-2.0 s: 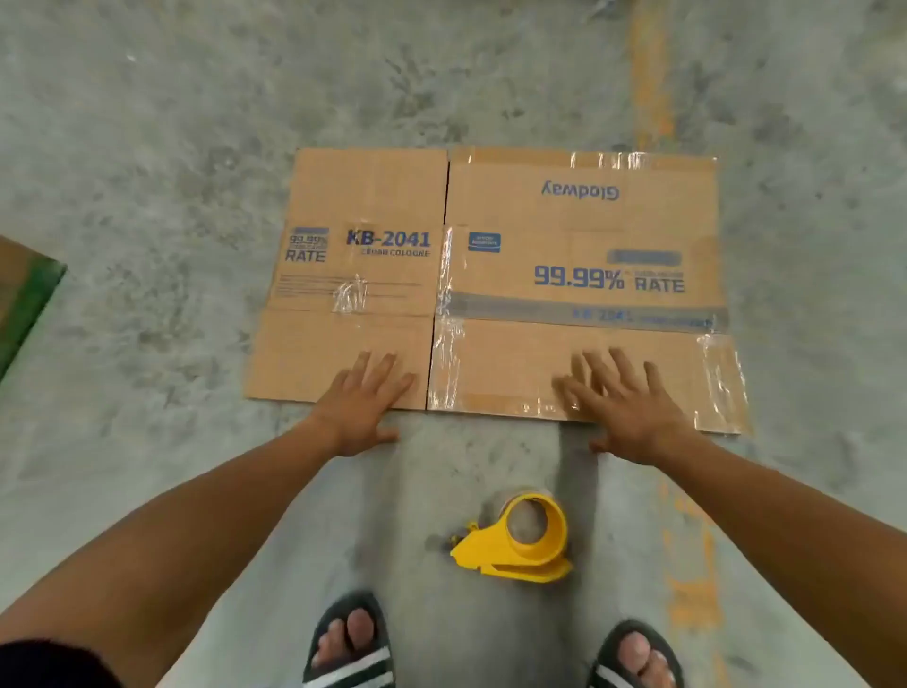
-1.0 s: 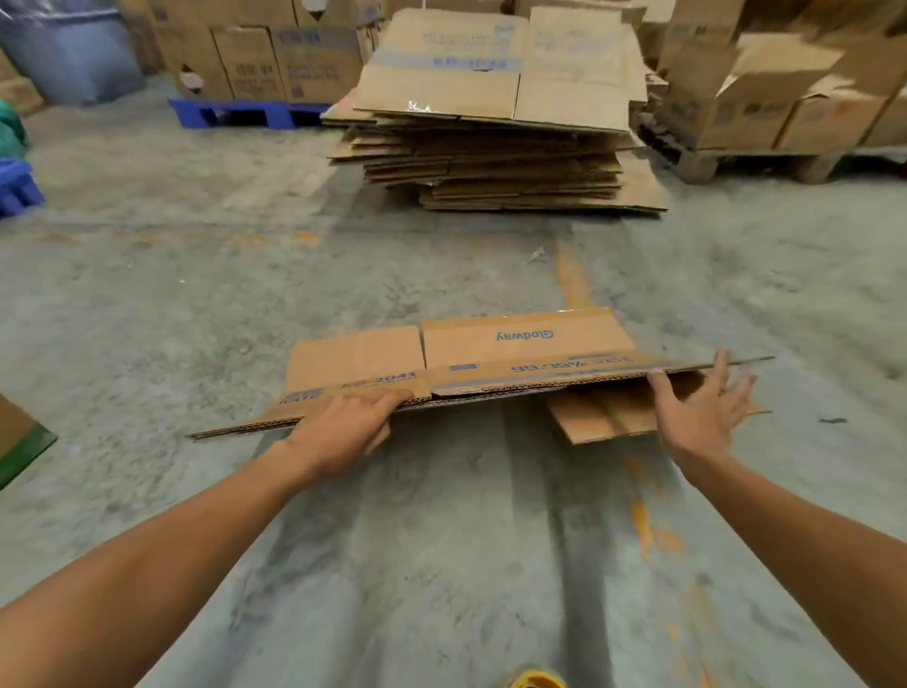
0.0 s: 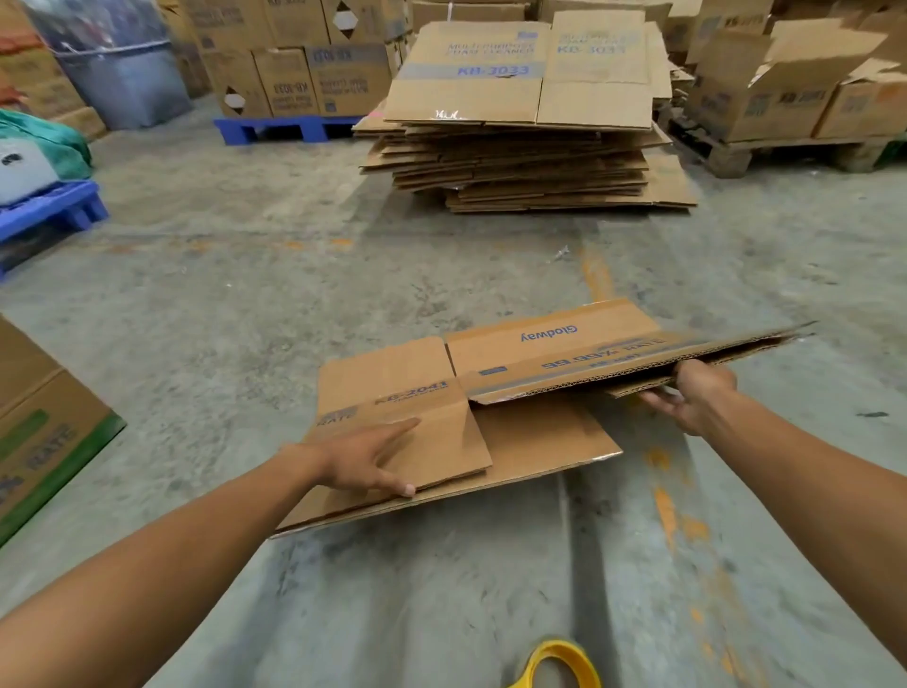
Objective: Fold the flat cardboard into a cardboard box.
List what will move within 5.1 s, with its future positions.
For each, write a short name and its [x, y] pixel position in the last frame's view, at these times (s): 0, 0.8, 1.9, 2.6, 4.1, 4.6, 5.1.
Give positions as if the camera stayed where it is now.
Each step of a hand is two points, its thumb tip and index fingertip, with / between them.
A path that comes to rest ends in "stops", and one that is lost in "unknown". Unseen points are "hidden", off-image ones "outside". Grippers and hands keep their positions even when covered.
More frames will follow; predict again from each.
brown cardboard box with blue print: [496, 404] [516, 284] [521, 263] [489, 251] [472, 270] [501, 355] [509, 407]
left hand: [419, 490]/[418, 418] [365, 227]/[374, 203] [315, 236]/[329, 171] [322, 243]/[294, 171] [261, 246]/[277, 247] [327, 358]/[328, 335] [421, 473]/[405, 459]
right hand: [670, 370]/[670, 353] [706, 250]/[711, 243] [729, 221]/[750, 121] [633, 270]/[640, 188] [543, 339]/[488, 355] [484, 241]/[492, 242] [552, 310]/[564, 260]

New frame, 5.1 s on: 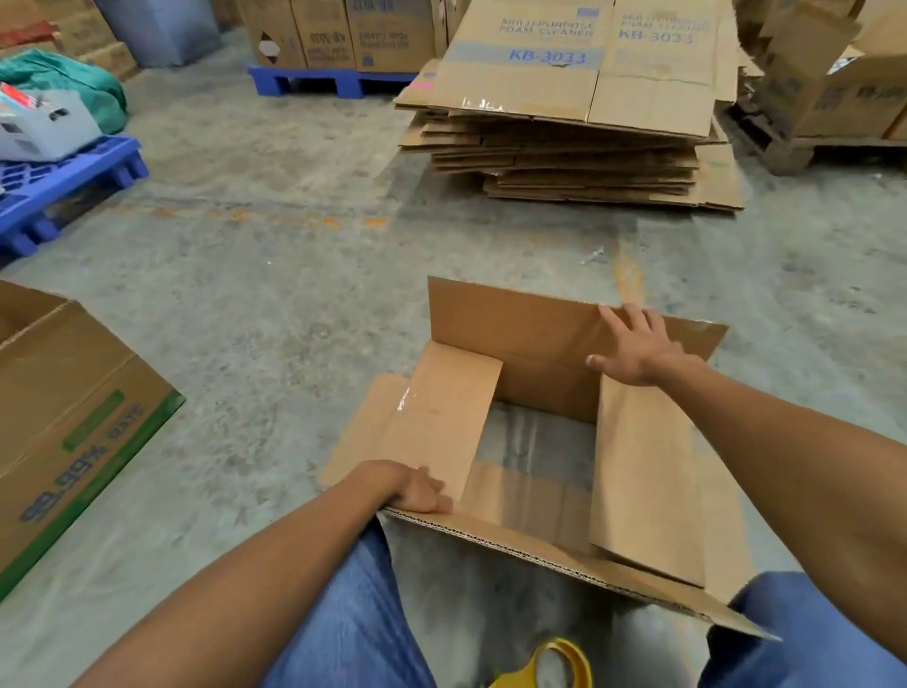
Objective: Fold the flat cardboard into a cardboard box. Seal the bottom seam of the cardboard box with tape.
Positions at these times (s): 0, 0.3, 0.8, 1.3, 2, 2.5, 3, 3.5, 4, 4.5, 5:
brown cardboard box with blue print: [539, 454] [544, 485] [544, 473] [541, 461] [550, 528] stops
yellow tape dispenser: [547, 671] [547, 671] [547, 671] [547, 671] [547, 671] outside [514, 683] [539, 507] [635, 487] [629, 491] [616, 510]
left hand: [456, 499]/[440, 477] [480, 509]/[443, 494] [459, 441]/[451, 406] [459, 423]/[431, 382] [459, 476]/[436, 426] [461, 485]/[444, 435] [466, 485]/[445, 434] [469, 422]/[468, 430] [564, 396]/[570, 448] [561, 430]/[573, 446] [490, 450]/[500, 443]
right hand: [585, 356]/[602, 305] [572, 402]/[585, 385] [583, 410]/[599, 437] [581, 438]/[587, 401] [556, 500]/[543, 463] outside/[501, 668] outside/[474, 641] [541, 440]/[512, 419] [645, 424]/[602, 388] [631, 428]/[591, 396] [613, 446]/[576, 428]

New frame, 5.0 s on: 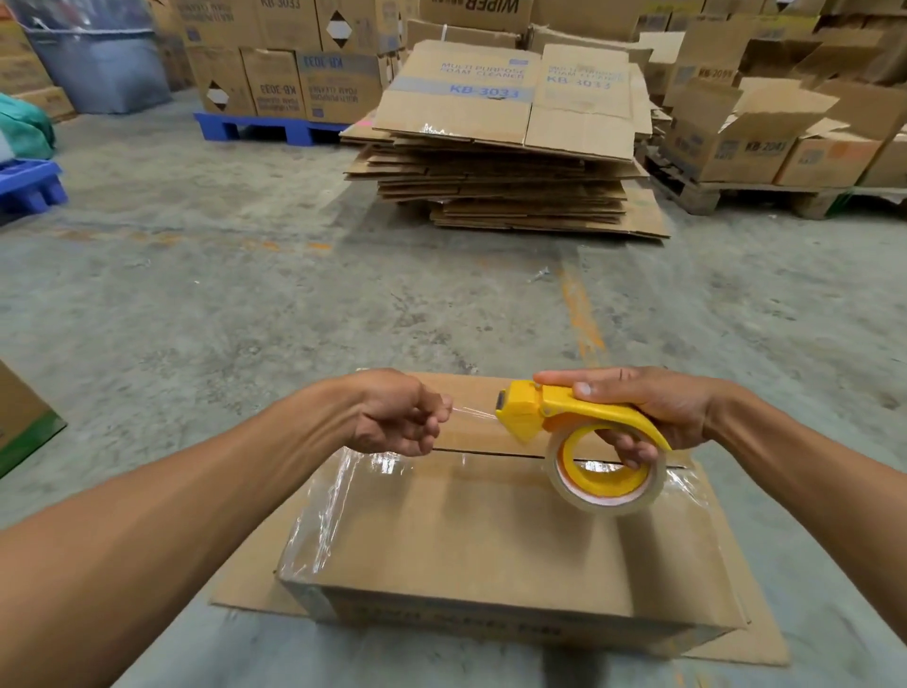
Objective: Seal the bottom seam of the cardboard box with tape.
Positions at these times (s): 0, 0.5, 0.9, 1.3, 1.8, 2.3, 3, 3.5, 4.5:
yellow tape dispenser: [587, 443] [474, 426] [465, 441] [463, 443] [462, 440] [464, 442] [462, 443] [577, 459] [591, 460]
left hand: [436, 424]/[447, 410] [305, 417]/[303, 424] [304, 435]/[302, 442] [312, 443]/[310, 450] [325, 441]/[326, 456] [340, 446]/[324, 408] [387, 477]/[390, 423] [397, 483]/[393, 427] [476, 504]/[482, 448]
right hand: [576, 390]/[533, 379] [434, 413]/[415, 401] [424, 432]/[406, 419] [422, 432]/[403, 420] [420, 433]/[402, 420] [420, 432]/[404, 417] [414, 434]/[401, 420] [545, 470]/[516, 447] [559, 465]/[530, 445]

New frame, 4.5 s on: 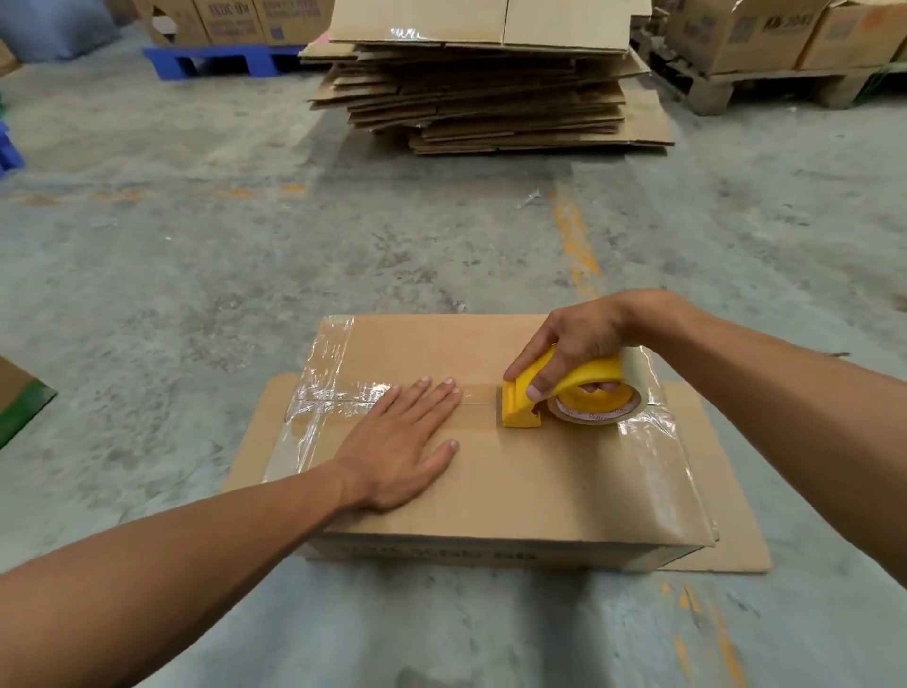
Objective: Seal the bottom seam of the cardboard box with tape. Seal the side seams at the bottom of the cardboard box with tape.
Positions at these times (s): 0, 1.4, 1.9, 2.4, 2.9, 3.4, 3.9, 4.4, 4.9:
yellow tape dispenser: [574, 387] [675, 411] [656, 406] [736, 470] [640, 340] [583, 320] [587, 325] [579, 380] [654, 459]
left hand: [454, 440]/[459, 384] [412, 447]/[401, 387] [559, 437]/[567, 388] [593, 444]/[569, 448] [547, 338]/[565, 341] [486, 243]/[501, 314] [497, 318]/[498, 324] [481, 365]/[488, 358] [517, 280]/[509, 285]
right hand: [535, 395]/[507, 377] [643, 419]/[609, 398] [605, 403]/[635, 414] [680, 474]/[689, 463] [624, 304]/[614, 293] [581, 243]/[527, 249] [580, 248]/[528, 253] [564, 324]/[524, 315] [630, 409]/[623, 369]

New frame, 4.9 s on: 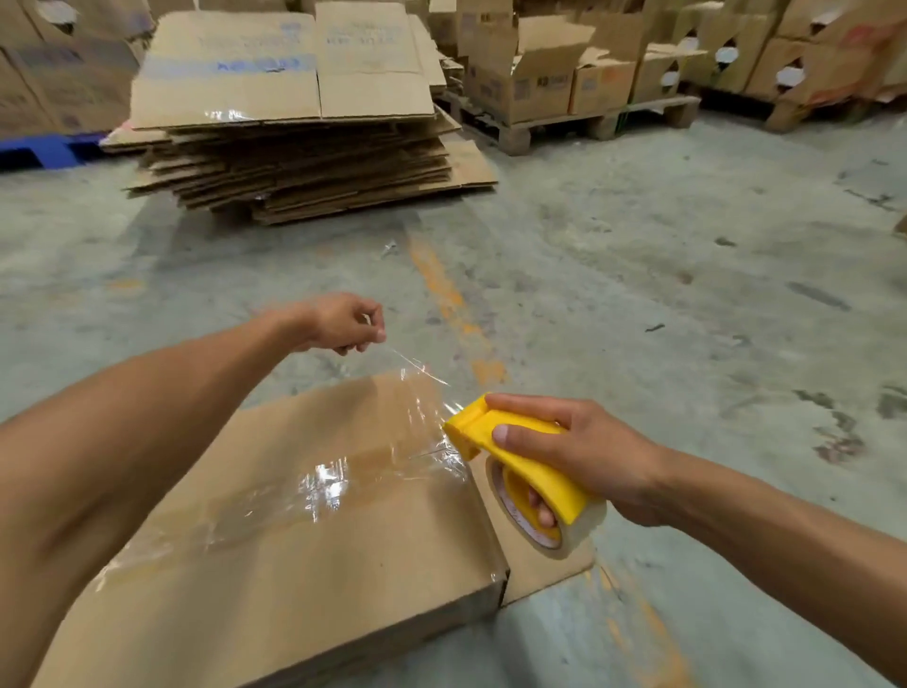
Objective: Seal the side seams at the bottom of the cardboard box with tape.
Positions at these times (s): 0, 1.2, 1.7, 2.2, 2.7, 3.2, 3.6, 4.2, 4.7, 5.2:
yellow tape dispenser: [526, 471] [435, 480] [438, 484] [441, 486] [503, 676] [486, 567] [524, 573] [592, 660] [509, 676] outside
left hand: [381, 335]/[374, 341] [419, 360]/[422, 367] [380, 297]/[419, 324] [413, 395]/[449, 395] [431, 422]/[451, 393] [462, 446]/[463, 444] [453, 419]/[454, 419] [481, 479]/[496, 456] [406, 523]/[419, 457] [170, 650]/[165, 552]
right hand: [494, 434]/[482, 398] [400, 431]/[409, 399] [403, 433]/[412, 404] [405, 430]/[414, 403] [461, 606]/[464, 558] [455, 514]/[460, 477] [489, 526]/[481, 488] [532, 612]/[547, 624] [447, 663]/[435, 664] outside

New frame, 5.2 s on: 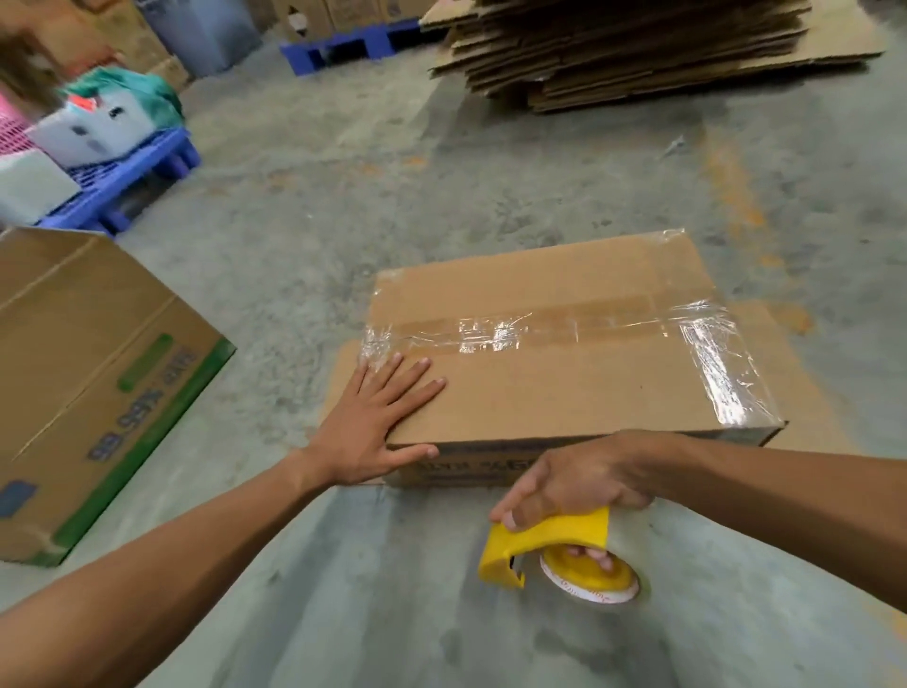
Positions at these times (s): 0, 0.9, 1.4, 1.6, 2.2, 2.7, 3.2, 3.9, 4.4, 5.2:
brown cardboard box with blue print: [553, 355] [716, 346] stops
yellow tape dispenser: [564, 553] [627, 310] [897, 310] outside outside outside [689, 410] [667, 405] [681, 414] [672, 422]
left hand: [434, 446]/[439, 375] [752, 462]/[781, 422] [736, 240]/[771, 314] [793, 306]/[802, 321] [812, 319]/[824, 328] [599, 332]/[603, 329] [535, 278]/[536, 288] [528, 283]/[526, 295] [484, 276]/[478, 257] [564, 335]/[590, 316]
right hand: [510, 523]/[495, 521] [620, 225]/[565, 220] [891, 213]/[787, 213] outside/[818, 211] outside/[834, 215] outside/[828, 333] [655, 352]/[639, 325] [630, 358]/[612, 329] [632, 363]/[617, 339] [630, 370]/[614, 343]

